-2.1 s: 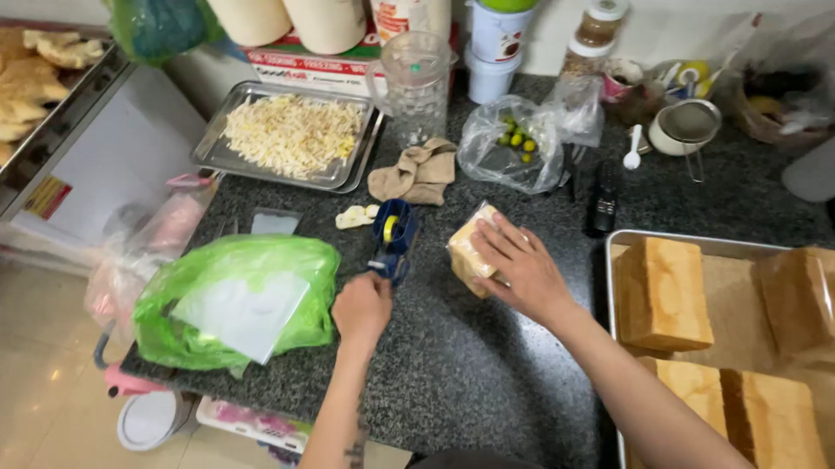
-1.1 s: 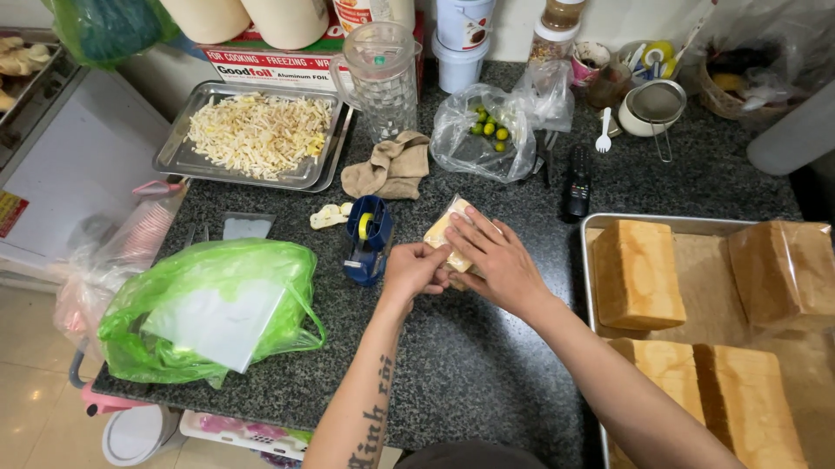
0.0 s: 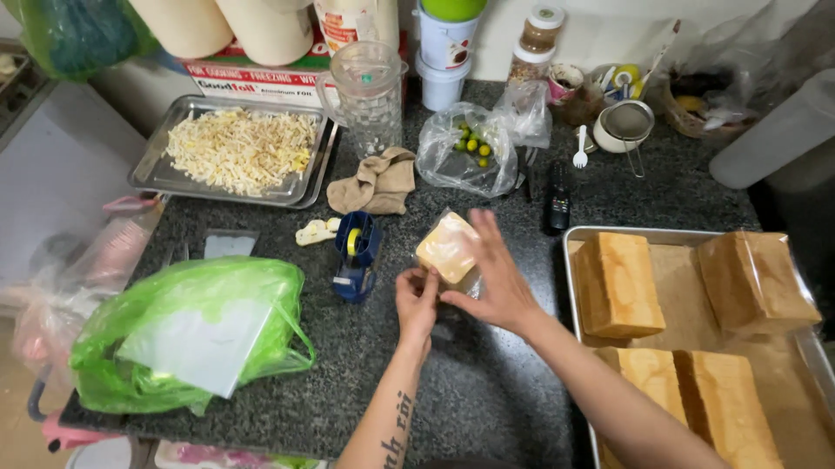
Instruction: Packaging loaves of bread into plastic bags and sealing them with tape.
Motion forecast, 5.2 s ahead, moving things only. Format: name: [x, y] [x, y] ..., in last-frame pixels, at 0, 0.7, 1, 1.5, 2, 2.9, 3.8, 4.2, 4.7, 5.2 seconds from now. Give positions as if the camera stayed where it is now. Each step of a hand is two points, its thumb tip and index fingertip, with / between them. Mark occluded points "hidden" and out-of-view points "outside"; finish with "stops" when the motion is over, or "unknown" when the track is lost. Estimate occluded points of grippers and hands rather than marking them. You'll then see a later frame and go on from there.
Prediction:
plastic-wrapped bread loaf: [450, 253] [482, 266] [578, 293] [701, 282] [699, 279] stops
golden bread loaf: [617, 285] [617, 285] [617, 285] [617, 285] [617, 285] [637, 287] [469, 304] [460, 287] [473, 293] [473, 293]
left hand: [433, 271]/[424, 272] [479, 259]/[465, 231] [587, 289]/[586, 232] [496, 308]/[493, 276] [538, 306]/[535, 285] [646, 250]/[639, 234] [419, 300]/[407, 290] [455, 303]/[433, 270] [416, 310]/[412, 302] [223, 335]/[201, 335]
right hand: [444, 295]/[462, 228] [494, 265]/[528, 222] [623, 281]/[651, 248] [745, 242]/[725, 252] [735, 285]/[770, 268] [666, 315]/[637, 307] [507, 297]/[516, 286] [501, 280]/[497, 276] [519, 270]/[513, 273] [396, 241]/[388, 230]

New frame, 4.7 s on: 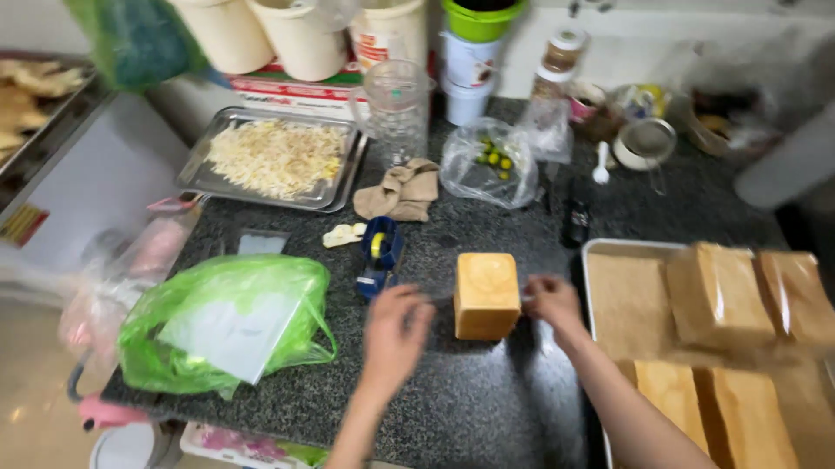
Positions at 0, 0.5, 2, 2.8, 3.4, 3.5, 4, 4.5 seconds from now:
clear plastic bag: hidden [230, 335] [298, 296] [462, 354] [449, 324] [440, 325] [485, 327] [569, 365]
left hand: [426, 309]/[423, 302] [241, 327]/[220, 326] [219, 322]/[229, 320] [442, 317]/[447, 294] [418, 295]/[415, 288] [421, 289]/[410, 289] [471, 226]/[490, 247] [522, 301]/[512, 359]
right hand: [532, 279]/[526, 282] [409, 241]/[403, 231] [344, 251]/[335, 238] [490, 311]/[486, 300] [475, 292]/[478, 278] [471, 290]/[476, 281] [534, 243]/[514, 249] [682, 245]/[674, 290]

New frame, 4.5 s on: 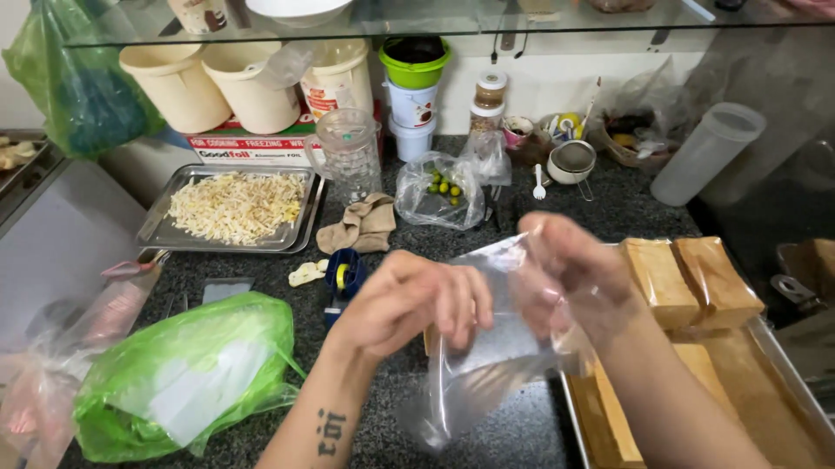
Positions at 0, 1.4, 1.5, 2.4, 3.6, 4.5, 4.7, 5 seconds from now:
clear plastic bag: [493, 332] [455, 386] [454, 386] [447, 348] [436, 316] [452, 305] [449, 301] [440, 301]
left hand: [442, 279]/[447, 335] [416, 328]/[421, 333] [413, 323]/[421, 329] [420, 307]/[431, 305] [410, 320]/[426, 310] [423, 315]/[428, 300] [409, 305]/[420, 288] [402, 304]/[413, 291]
right hand: [566, 221]/[570, 260] [484, 306]/[490, 323] [483, 305]/[485, 318] [471, 302]/[461, 299] [493, 307]/[463, 303] [497, 294]/[474, 294] [494, 269]/[472, 263] [472, 281]/[458, 289]

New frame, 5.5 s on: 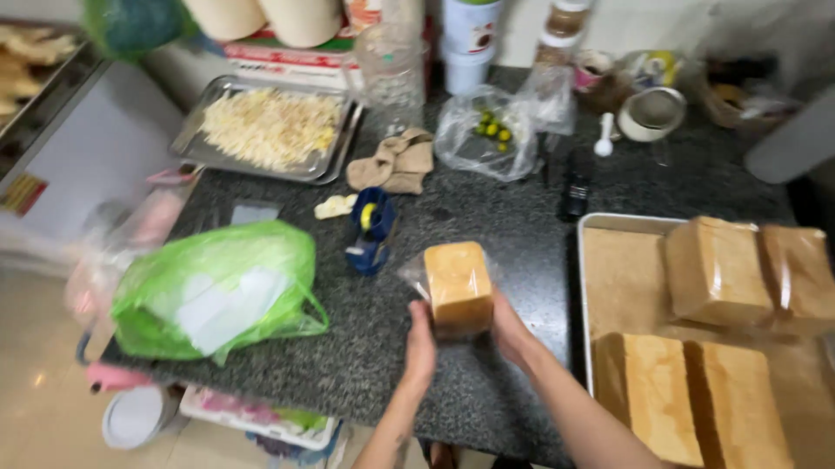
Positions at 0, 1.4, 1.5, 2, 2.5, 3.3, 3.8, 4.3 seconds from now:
golden bread loaf: [459, 289] [475, 260] [477, 254] [484, 254] [485, 244] [482, 236] [481, 238] [480, 229]
clear plastic bag: [454, 289] [478, 250] [482, 241] [490, 237] [488, 232] [491, 223] [488, 224] [485, 218]
left hand: [412, 309]/[431, 300] [423, 249]/[421, 241] [435, 224]/[432, 218] [470, 196]/[445, 195] [458, 186]/[457, 186] [444, 240]/[418, 207] [470, 229]/[443, 223] [482, 241]/[485, 216]
right hand: [487, 281]/[461, 280] [538, 255]/[544, 255] [542, 241]/[547, 236] [539, 197]/[560, 185] [529, 202]/[530, 180] [530, 246]/[558, 209] [489, 230]/[531, 224] [501, 226]/[522, 215]

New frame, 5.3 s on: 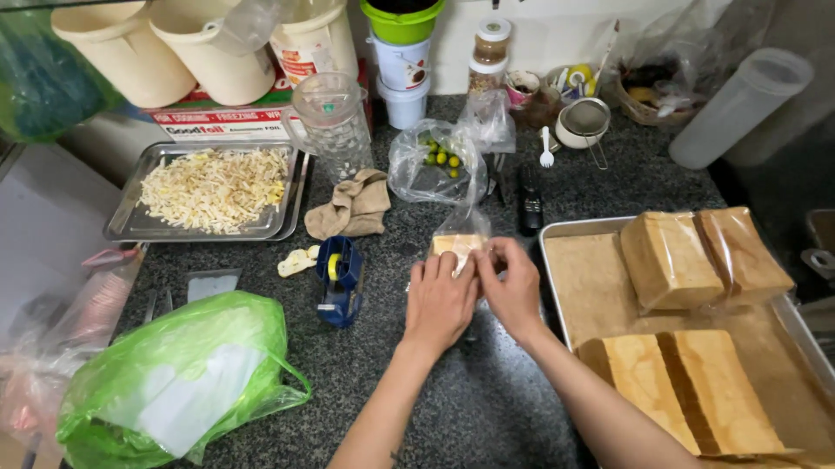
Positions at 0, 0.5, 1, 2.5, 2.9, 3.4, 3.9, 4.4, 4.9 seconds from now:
clear plastic bag: [461, 250] [468, 252] [460, 257] [459, 250] [458, 251] [447, 267] [450, 268] [448, 270] [458, 269]
left hand: [477, 281]/[472, 251] [467, 262]/[464, 237] [467, 275]/[463, 243] [478, 287]/[467, 254] [456, 306]/[463, 280] [455, 223]/[474, 211] [474, 234]/[474, 190] [471, 246]/[477, 220] [450, 267]/[464, 245]
right hand: [477, 252]/[488, 250] [497, 250]/[509, 245] [463, 229]/[469, 221] [476, 259]/[482, 255] [463, 284]/[461, 260] [460, 285]/[460, 267] [452, 288]/[457, 261] [451, 299]/[458, 259] [460, 298]/[469, 256]

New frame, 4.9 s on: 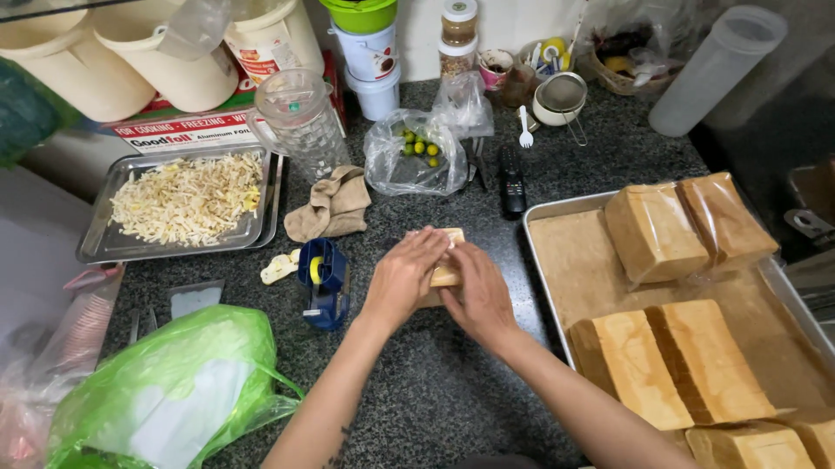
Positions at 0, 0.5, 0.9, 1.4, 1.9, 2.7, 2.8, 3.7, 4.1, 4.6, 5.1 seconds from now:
golden bread loaf: [441, 266] [425, 261] [406, 264] [399, 266] [396, 265] [395, 268] [396, 268] stops
clear plastic bag: [441, 263] [424, 258] [405, 261] [399, 265] [395, 264] [395, 267] [395, 267] [400, 259] stops
left hand: [432, 263]/[445, 239] [401, 282]/[418, 253] [384, 295]/[396, 265] [326, 301]/[302, 293] [317, 281]/[314, 287] [317, 313]/[326, 315] [319, 313]/[328, 312] [389, 255]/[395, 273] [391, 255]/[392, 277] [391, 265]/[389, 286] [382, 282]/[391, 288]
right hand: [446, 292]/[451, 250] [424, 280]/[435, 242] [414, 298]/[400, 247] [408, 298]/[395, 252] [405, 296]/[390, 249] [403, 296]/[390, 253] [403, 297]/[391, 254] [406, 297]/[394, 252] [407, 300]/[394, 253] [405, 299]/[387, 258] [411, 300]/[386, 263]

